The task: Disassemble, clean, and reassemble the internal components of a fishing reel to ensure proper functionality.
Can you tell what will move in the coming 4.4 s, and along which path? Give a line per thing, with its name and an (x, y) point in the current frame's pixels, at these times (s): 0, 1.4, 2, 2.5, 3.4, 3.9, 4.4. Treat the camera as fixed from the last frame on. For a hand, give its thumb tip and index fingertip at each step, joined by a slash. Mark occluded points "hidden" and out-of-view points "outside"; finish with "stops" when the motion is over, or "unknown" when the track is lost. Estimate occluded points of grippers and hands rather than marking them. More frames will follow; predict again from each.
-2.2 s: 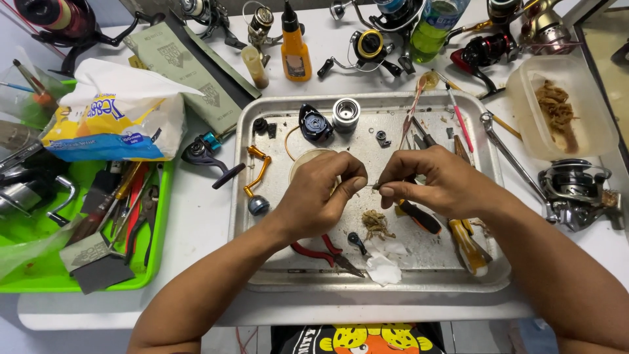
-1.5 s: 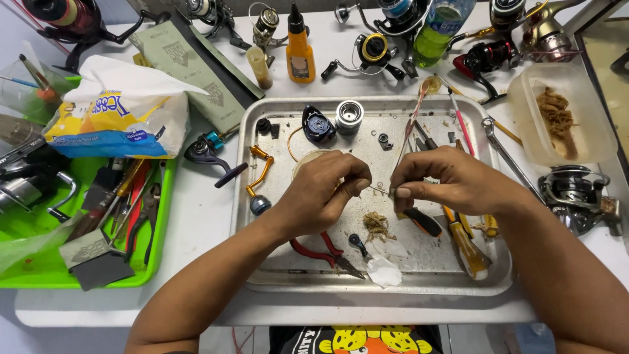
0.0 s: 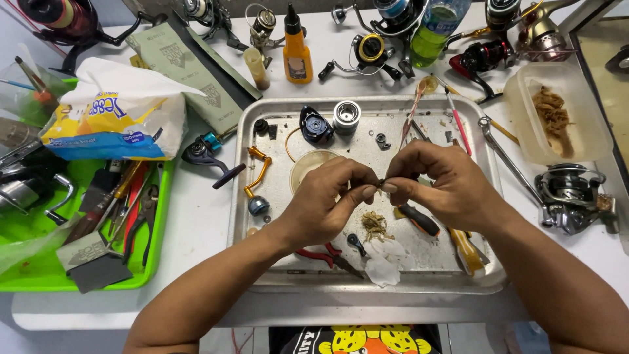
small dark sandpaper strip: (381, 184) (385, 202) (386, 201) (387, 205) (386, 206) (381, 202) (384, 207)
left hand: (373, 187)/(375, 185) (376, 199)/(376, 205) (378, 203)/(377, 201) (377, 205)/(376, 204) (374, 198)/(374, 198) (368, 192)/(373, 194) (371, 197)/(373, 201)
right hand: (385, 190)/(385, 179) (383, 202)/(387, 212) (387, 200)/(390, 212) (386, 205)/(388, 215) (382, 198)/(380, 193) (382, 197)/(377, 185) (381, 200)/(376, 186)

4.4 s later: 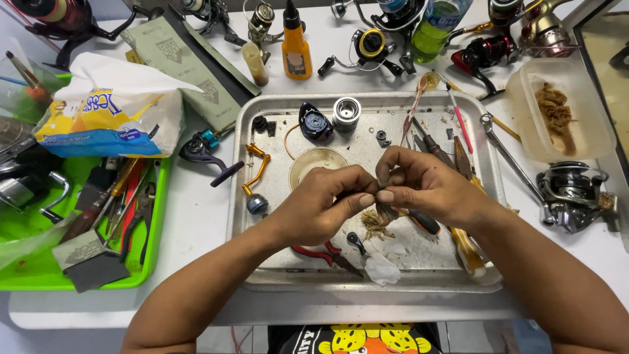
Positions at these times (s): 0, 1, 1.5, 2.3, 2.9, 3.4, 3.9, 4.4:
small dark sandpaper strip: (383, 205) (375, 181) (379, 178) (376, 178) (378, 182) (378, 193) stops
left hand: (371, 195)/(373, 199) (370, 190)/(373, 196) (373, 195)/(375, 189) (365, 193)/(371, 172) (363, 191)/(373, 174) (363, 190)/(372, 181) (358, 191)/(366, 170) (356, 182)/(379, 172)
right hand: (380, 198)/(375, 184) (378, 190)/(377, 183) (379, 188)/(382, 194) (382, 180)/(372, 170) (378, 184)/(376, 183) (375, 189)/(374, 186) (384, 183)/(372, 173) (379, 180)/(378, 184)

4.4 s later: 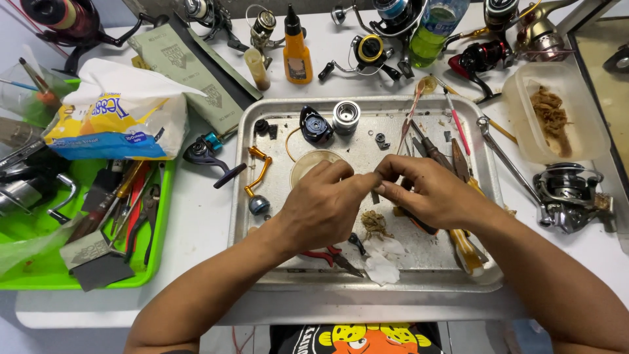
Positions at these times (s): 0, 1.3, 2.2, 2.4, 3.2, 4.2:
left hand: (354, 186)/(377, 176) (363, 193)/(379, 190) (371, 191)/(369, 191) (365, 185)/(365, 198) (370, 197)/(363, 197) (375, 194)/(369, 193)
right hand: (377, 184)/(377, 187) (380, 189)/(383, 197) (386, 193)/(383, 189) (378, 183)/(376, 180) (382, 198)/(380, 196) (386, 201)/(386, 189)

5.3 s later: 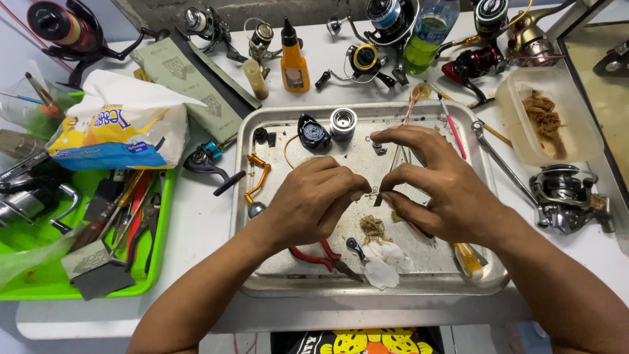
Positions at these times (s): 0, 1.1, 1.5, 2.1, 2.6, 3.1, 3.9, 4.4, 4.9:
small dark sandpaper strip: (378, 199) (372, 194) (373, 198) (376, 204) (380, 216) (380, 213) (379, 191) (372, 188) (380, 205)
left hand: (357, 190)/(365, 190) (362, 194)/(361, 196) (366, 194)/(358, 204) (358, 202)/(355, 203) (377, 211)/(367, 210) (367, 205)/(364, 209) (366, 198)/(363, 196) (365, 195)/(358, 200) (360, 200)/(359, 198)
right hand: (384, 202)/(383, 189) (372, 196)/(376, 187) (373, 197)/(374, 193) (384, 204)/(382, 196) (383, 210)/(384, 211) (380, 207)/(383, 209) (375, 194)/(387, 192) (370, 194)/(381, 198) (387, 205)/(388, 195)

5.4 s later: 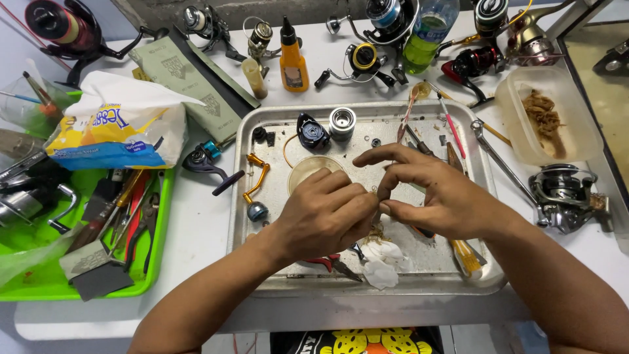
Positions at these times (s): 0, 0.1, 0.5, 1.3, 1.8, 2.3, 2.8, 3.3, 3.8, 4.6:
small dark sandpaper strip: (378, 213) (379, 213) (383, 220) (382, 212) (377, 192) (375, 181) (375, 217) (376, 182) (375, 217) (371, 204)
thin metal pin: hidden hidden hidden hidden (368, 183) (371, 180) (371, 199) (376, 192) (366, 208) (370, 200)
left hand: (375, 203)/(371, 204) (372, 203)/(367, 203) (372, 208)/(366, 213) (377, 205)/(367, 210) (353, 183)/(353, 185) (368, 192)/(363, 187) (366, 194)/(374, 191) (375, 199)/(372, 198) (359, 192)/(362, 182) (357, 201)/(362, 203)
right hand: (382, 208)/(381, 206) (381, 206)/(383, 206) (388, 213)/(391, 214) (380, 210)/(381, 211) (389, 186)/(383, 182) (384, 184)/(388, 178) (383, 213)/(384, 216) (378, 180)/(385, 183) (380, 216)/(378, 220) (381, 203)/(383, 203)

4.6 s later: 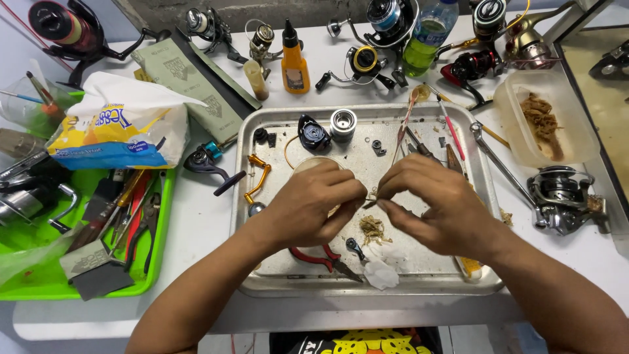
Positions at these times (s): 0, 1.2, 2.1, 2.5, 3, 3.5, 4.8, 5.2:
small dark sandpaper strip: (371, 204) (369, 203) (369, 198) (374, 187) (370, 190) (366, 194) (375, 191) (363, 206)
left hand: (357, 201)/(362, 203) (358, 192)/(358, 194) (364, 193)/(374, 190) (370, 202)/(373, 200) (366, 196)/(370, 196) (358, 182)/(361, 184) (371, 209)/(371, 207) (354, 187)/(360, 184)
right hand: (381, 203)/(383, 203) (377, 202)/(376, 201) (367, 199)/(369, 200) (375, 183)/(379, 183) (367, 189)/(367, 190) (367, 197)/(365, 190) (381, 182)/(377, 184) (368, 200)/(364, 204)

